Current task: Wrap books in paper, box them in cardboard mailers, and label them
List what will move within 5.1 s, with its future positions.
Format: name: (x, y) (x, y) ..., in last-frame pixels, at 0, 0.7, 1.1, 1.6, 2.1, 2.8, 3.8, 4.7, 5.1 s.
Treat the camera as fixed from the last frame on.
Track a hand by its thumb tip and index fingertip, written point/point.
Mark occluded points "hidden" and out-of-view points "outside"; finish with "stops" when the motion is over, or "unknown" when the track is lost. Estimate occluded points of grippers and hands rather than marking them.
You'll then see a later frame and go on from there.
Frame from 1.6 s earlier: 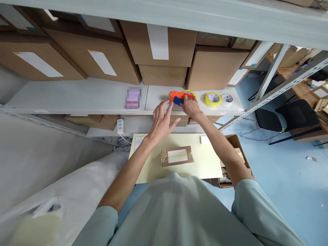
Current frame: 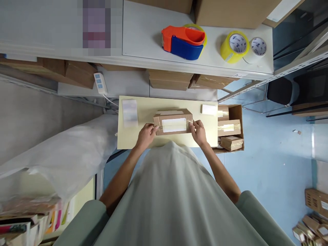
white wrapped book: (130, 113) (130, 113) (130, 113) (130, 113) (130, 113) (127, 112) (131, 104) (177, 115) (173, 113)
left hand: (158, 126)/(157, 131) (150, 130)/(153, 127) (151, 117)/(152, 115) (153, 121)/(153, 123) (147, 120)/(146, 124) (130, 118)/(125, 119) (129, 109)/(123, 112) (174, 122)/(177, 109) (163, 112)/(166, 111)
right hand: (190, 123)/(188, 123) (186, 130)/(183, 128) (184, 119)/(182, 120) (189, 122)/(184, 127) (192, 120)/(193, 126) (185, 116)/(188, 117) (171, 118)/(172, 118) (184, 118)/(179, 116) (185, 112)/(179, 107)

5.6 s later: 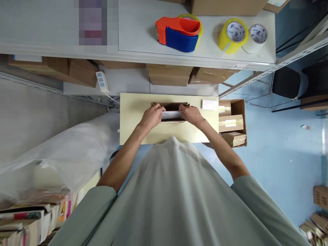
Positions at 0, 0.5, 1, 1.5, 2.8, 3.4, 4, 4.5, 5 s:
orange and blue tape dispenser: (179, 33) (179, 33) (179, 33) (179, 33) (179, 33) (179, 33) (179, 33) (177, 33) (168, 52)
small cardboard box with white labels: (171, 111) (171, 111) (170, 113) (170, 115) (170, 119) (171, 121) stops
left hand: (162, 114)/(166, 112) (159, 116)/(164, 116) (152, 115)/(149, 115) (150, 119)/(151, 121) (156, 122)/(157, 117) (158, 123)/(160, 120) (152, 112)/(154, 110) (138, 58)/(145, 53) (123, 81)/(126, 73)
right hand: (184, 112)/(180, 110) (184, 114)/(179, 114) (188, 114)/(189, 116) (189, 119)/(187, 122) (186, 123)/(182, 118) (188, 123)/(184, 121) (188, 111)/(187, 108) (179, 39)/(189, 29) (166, 66)/(179, 51)

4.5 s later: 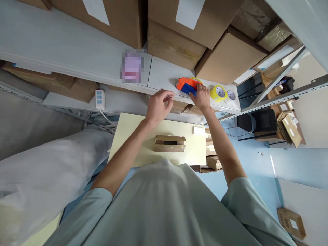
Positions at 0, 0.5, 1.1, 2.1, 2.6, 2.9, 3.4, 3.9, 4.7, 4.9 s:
orange and blue tape dispenser: (189, 86) (184, 96) (171, 129) (169, 144) (160, 143) (159, 142) (159, 144) (160, 146) (184, 147) (184, 147)
small cardboard box with white labels: (170, 143) (170, 143) (170, 143) (170, 143) (163, 143) (164, 144) (164, 145) (163, 145) (169, 146) (170, 146)
left hand: (170, 99)/(175, 97) (153, 110)/(158, 105) (143, 128)/(146, 123) (143, 139)/(144, 142) (154, 139)/(152, 144) (157, 143)/(156, 144) (157, 149)/(156, 140) (160, 149)/(163, 142) stops
right hand: (190, 90)/(195, 85) (181, 104)/(190, 96) (168, 139)/(173, 129) (165, 147)/(181, 148) (156, 146)/(171, 146) (156, 144)/(170, 145) (156, 146)/(170, 146) (154, 150)/(171, 148) (179, 149)/(188, 149) (181, 148)/(187, 147)

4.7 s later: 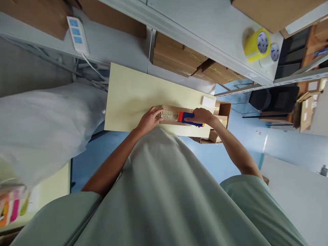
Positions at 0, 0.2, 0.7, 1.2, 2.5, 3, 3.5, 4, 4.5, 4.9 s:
orange and blue tape dispenser: (190, 118) (189, 118) (188, 117) (212, 120) hidden (197, 112) (185, 122) (173, 131) (185, 135) (192, 138)
small cardboard box with white labels: (172, 115) (172, 115) (173, 114) (177, 115) (174, 114) (168, 108) (155, 102) stops
left hand: (161, 118)/(164, 110) (163, 118)/(165, 110) (176, 110)/(156, 103) (175, 109)/(157, 101) (174, 113)/(157, 102) (156, 110)/(151, 111) (138, 114)/(137, 111) (159, 132)/(161, 126) (177, 137)/(179, 133) (185, 136)/(183, 137)
right hand: (184, 120)/(193, 121) (186, 119)/(192, 119) (185, 117)/(188, 115) (207, 122)/(213, 125) unknown

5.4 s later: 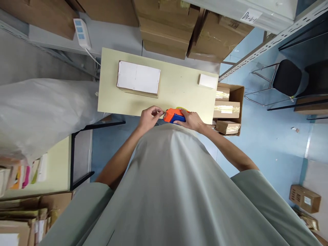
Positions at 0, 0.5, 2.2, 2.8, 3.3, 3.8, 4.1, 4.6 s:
orange and blue tape dispenser: (175, 116) (182, 110) (172, 105) (172, 103) (164, 103) (167, 105) (190, 101) (173, 97)
small cardboard box with white labels: (138, 79) (138, 79) (138, 79) (138, 76) (148, 72) (149, 72) (154, 74) (155, 84)
left hand: (163, 112)/(162, 113) (150, 103)/(149, 104) (137, 92)/(135, 93) (146, 85)/(146, 88) (152, 82)/(142, 73) (163, 86)/(143, 73) (161, 92)/(146, 73) (155, 105)/(151, 77)
right hand: (173, 121)/(179, 112) (180, 114)/(188, 108) (166, 107)/(173, 105) (166, 106)/(173, 103) (159, 108)/(164, 103) (165, 110)/(169, 107) (185, 105)/(189, 102) (172, 101)/(171, 96)

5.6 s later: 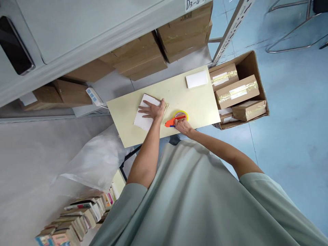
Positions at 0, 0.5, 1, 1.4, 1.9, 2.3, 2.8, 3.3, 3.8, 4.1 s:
orange and blue tape dispenser: (176, 120) (186, 109) (170, 118) (188, 114) (170, 107) (155, 93) (109, 50) outside (20, 2) (20, 2)
small cardboard box with white labels: (150, 113) (148, 116) (144, 117) stops
left hand: (163, 99)/(144, 101) (165, 116)/(149, 103) (162, 125)/(161, 113) (159, 128)/(162, 119) (159, 130)/(162, 119) (159, 128)/(162, 119) (95, 71)/(93, 57) (38, 65)/(30, 45) (4, 52)/outside (6, 38)/outside
right hand: (176, 125)/(177, 122) (185, 114)/(187, 109) (171, 125)/(170, 121) (185, 121)/(188, 116) (168, 113)/(171, 109) unknown

